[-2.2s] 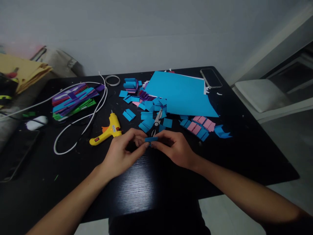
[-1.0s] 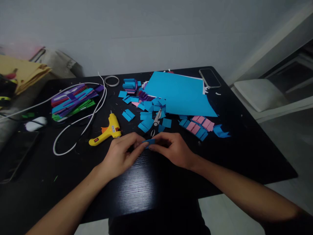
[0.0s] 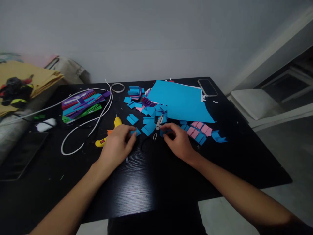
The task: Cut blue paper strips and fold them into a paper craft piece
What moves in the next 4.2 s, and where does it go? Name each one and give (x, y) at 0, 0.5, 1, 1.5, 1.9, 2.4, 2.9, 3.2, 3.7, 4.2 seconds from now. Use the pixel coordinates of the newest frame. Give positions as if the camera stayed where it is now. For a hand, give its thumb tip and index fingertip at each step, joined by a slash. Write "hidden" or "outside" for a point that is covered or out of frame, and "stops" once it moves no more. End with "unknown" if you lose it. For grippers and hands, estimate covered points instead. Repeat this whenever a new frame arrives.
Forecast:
blue paper sheet: (188, 108) (188, 108) (188, 108) (188, 108) (188, 107) (175, 101) (140, 153) (143, 160) (139, 166) (135, 173)
left hand: (136, 134)/(136, 131) (151, 146)/(146, 142) (149, 146)/(144, 143) (149, 145)/(144, 143) (149, 144)/(144, 141) (137, 130)/(138, 130) (135, 129)/(144, 133) (146, 140)/(150, 133) (153, 146)/(152, 135) (152, 145)/(149, 145)
right hand: (165, 134)/(159, 129) (165, 135)/(160, 128) (168, 134)/(161, 127) (171, 123)/(171, 120) (171, 123)/(170, 120) (198, 100)/(202, 90) (157, 131)/(159, 126) (153, 139)/(157, 136) (154, 139)/(156, 134) (151, 148)/(152, 140)

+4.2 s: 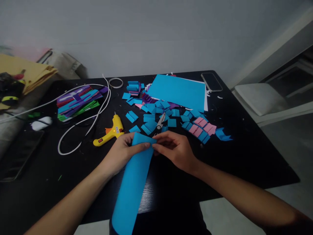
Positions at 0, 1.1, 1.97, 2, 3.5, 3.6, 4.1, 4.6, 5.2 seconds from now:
blue paper sheet: (134, 181) (127, 180) (127, 181) (127, 181) (128, 182) (128, 181) (130, 182) (133, 182) (134, 181)
left hand: (153, 144)/(149, 144) (151, 150)/(143, 152) (152, 149)/(145, 152) (151, 149)/(145, 151) (152, 148)/(146, 151) (151, 147)/(147, 149) (153, 148)/(150, 149) (144, 131)/(138, 140) (146, 136)/(142, 143)
right hand: (151, 148)/(153, 139) (152, 154)/(153, 147) (153, 153)/(153, 147) (152, 153)/(153, 147) (153, 152)/(153, 145) (153, 152)/(153, 142) (151, 149)/(152, 152) (153, 144)/(156, 147) (156, 142)/(159, 149)

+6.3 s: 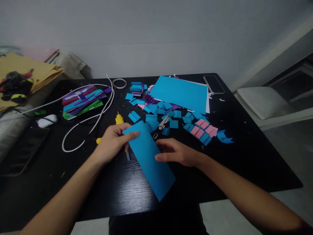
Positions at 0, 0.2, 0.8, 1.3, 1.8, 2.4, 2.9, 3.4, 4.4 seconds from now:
blue paper sheet: (149, 159) (162, 172) (169, 177) (174, 178) (175, 179) (175, 179) (175, 178) (171, 177) (168, 180)
left hand: (142, 134)/(135, 140) (155, 145)/(149, 150) (157, 151)/(150, 157) (154, 151)/(155, 144) (152, 153)/(155, 146) (152, 152)/(156, 146) (153, 152)/(153, 143) (150, 143)/(145, 153) (154, 144)/(150, 149)
right hand: (155, 161)/(151, 155) (152, 148)/(151, 144) (154, 146)/(155, 140) (155, 147)/(157, 141) (155, 149)/(158, 142) (154, 150)/(158, 143) (155, 150)/(158, 143) (157, 139)/(157, 135) (150, 153)/(152, 154)

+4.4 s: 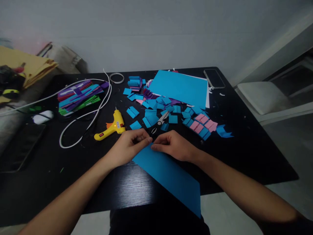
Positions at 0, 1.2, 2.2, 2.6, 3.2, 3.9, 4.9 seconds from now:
blue paper sheet: (167, 174) (157, 171) (156, 168) (156, 167) (156, 168) stops
left hand: (153, 139)/(149, 145) (145, 158)/(144, 160) (149, 185)/(157, 178) (148, 187)/(157, 180) (145, 182)/(153, 179) (159, 176)/(157, 156) (134, 179)/(129, 161)
right hand: (149, 148)/(151, 150) (176, 159)/(169, 153) (169, 182)/(160, 181) (169, 183)/(160, 183) (170, 177)/(168, 172) (184, 172)/(181, 166) (143, 157)/(147, 162)

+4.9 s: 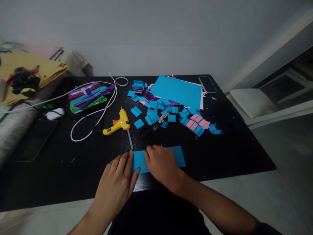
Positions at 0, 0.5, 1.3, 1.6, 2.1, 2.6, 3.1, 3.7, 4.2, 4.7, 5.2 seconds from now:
left hand: (138, 168)/(133, 153) (137, 168)/(133, 152) (138, 168)/(134, 151) (138, 168)/(133, 151) (138, 169)/(133, 151) (138, 169)/(133, 151) (137, 163)/(134, 159) (159, 149)/(153, 156) (145, 150)/(140, 159) (133, 152)/(127, 161) (127, 153)/(122, 163)
right hand: (146, 150)/(149, 155) (154, 148)/(156, 154) (171, 146)/(174, 154) (176, 144)/(179, 153) (182, 144)/(185, 153) (182, 145)/(187, 155) (168, 153)/(170, 155) (165, 154)/(167, 157) stops

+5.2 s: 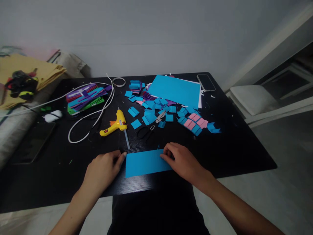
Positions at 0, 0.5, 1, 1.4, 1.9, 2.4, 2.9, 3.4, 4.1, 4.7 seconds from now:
blue paper sheet: (154, 161) (153, 162) (153, 162) (153, 162) (153, 162) (153, 161) (156, 160) (146, 138) (132, 124) (147, 137)
left hand: (124, 154)/(120, 164) (123, 154)/(119, 166) (128, 153)/(118, 166) (128, 153)/(119, 166) (128, 153)/(119, 166) (128, 151)/(121, 162) (158, 163)/(158, 148) (144, 137)/(143, 139) (128, 116)/(129, 122) (142, 126)/(140, 142)
right hand: (162, 155)/(165, 157) (162, 155)/(165, 157) (159, 151)/(164, 155) (156, 148)/(164, 153) (170, 146)/(176, 153) (178, 145)/(179, 147) (174, 156)/(176, 152) (170, 136)/(172, 126) (167, 129)/(164, 129) (152, 119)/(155, 119)

